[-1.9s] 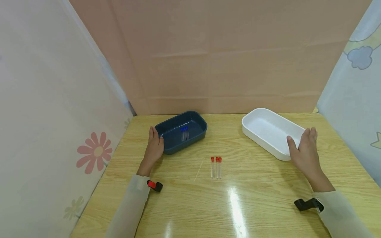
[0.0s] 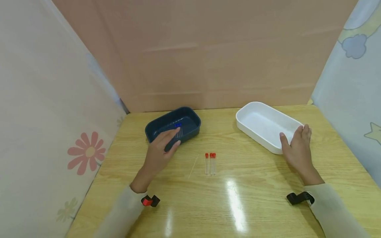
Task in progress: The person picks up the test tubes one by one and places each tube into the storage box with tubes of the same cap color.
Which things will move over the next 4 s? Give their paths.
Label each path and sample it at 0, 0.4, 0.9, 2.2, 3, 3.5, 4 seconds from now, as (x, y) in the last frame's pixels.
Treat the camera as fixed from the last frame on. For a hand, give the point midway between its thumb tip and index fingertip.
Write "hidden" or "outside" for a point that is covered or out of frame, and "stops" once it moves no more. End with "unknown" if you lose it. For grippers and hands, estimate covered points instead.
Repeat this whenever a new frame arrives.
red-capped test tube: (207, 163) (207, 163) (207, 163) (210, 153) (233, 129) (246, 122) (254, 115)
left hand: (182, 137) (202, 158) (210, 164) (215, 155) (238, 129) (252, 124) (261, 117)

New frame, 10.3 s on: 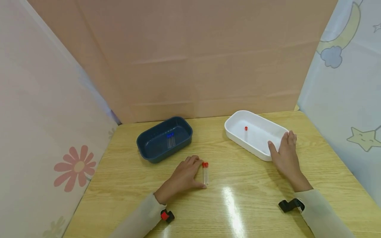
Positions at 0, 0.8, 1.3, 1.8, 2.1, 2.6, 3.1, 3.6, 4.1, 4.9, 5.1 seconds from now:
red-capped test tube: (204, 174) (204, 171) (209, 169) (217, 167) (222, 163) (232, 160) (239, 155) (246, 150) (251, 144) (259, 133) (259, 133)
left hand: (208, 176) (208, 174) (213, 172) (222, 169) (227, 165) (236, 161) (244, 156) (251, 151) (256, 146) (264, 135) (265, 134)

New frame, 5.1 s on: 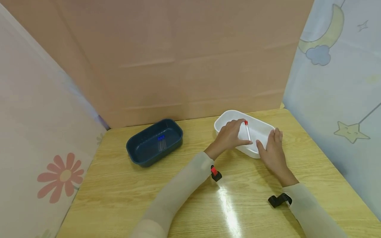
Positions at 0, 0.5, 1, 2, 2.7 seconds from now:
red-capped test tube: (248, 132) (246, 131) (243, 131) (239, 134) (237, 135)
left hand: (254, 132) (251, 133) (248, 133) (243, 137) (246, 132)

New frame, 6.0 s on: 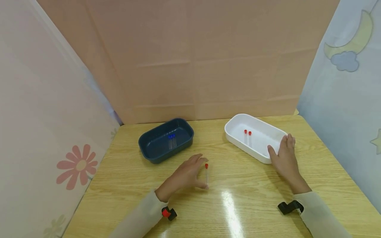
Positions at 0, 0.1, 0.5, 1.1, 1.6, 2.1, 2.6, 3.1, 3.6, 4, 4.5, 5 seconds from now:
red-capped test tube: (207, 176) (207, 176) (207, 176) (207, 176) (208, 175) (207, 174) (215, 170) (222, 163) (234, 155) (242, 147) (250, 141) (257, 135)
left hand: (211, 176) (211, 176) (211, 177) (211, 178) (211, 178) (211, 177) (219, 172) (227, 165) (239, 156) (247, 150) (255, 143) (262, 137)

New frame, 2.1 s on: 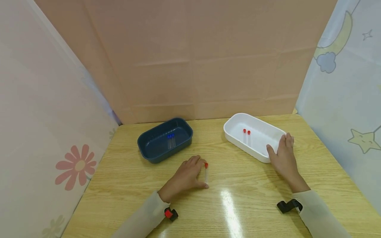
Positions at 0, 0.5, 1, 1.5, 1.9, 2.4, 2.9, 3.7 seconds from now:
red-capped test tube: (207, 174) (214, 169) (222, 163) (233, 154) (241, 147) (249, 140) (256, 134) (259, 134)
left hand: (211, 177) (218, 172) (226, 165) (238, 155) (246, 149) (254, 142) (261, 136) (264, 137)

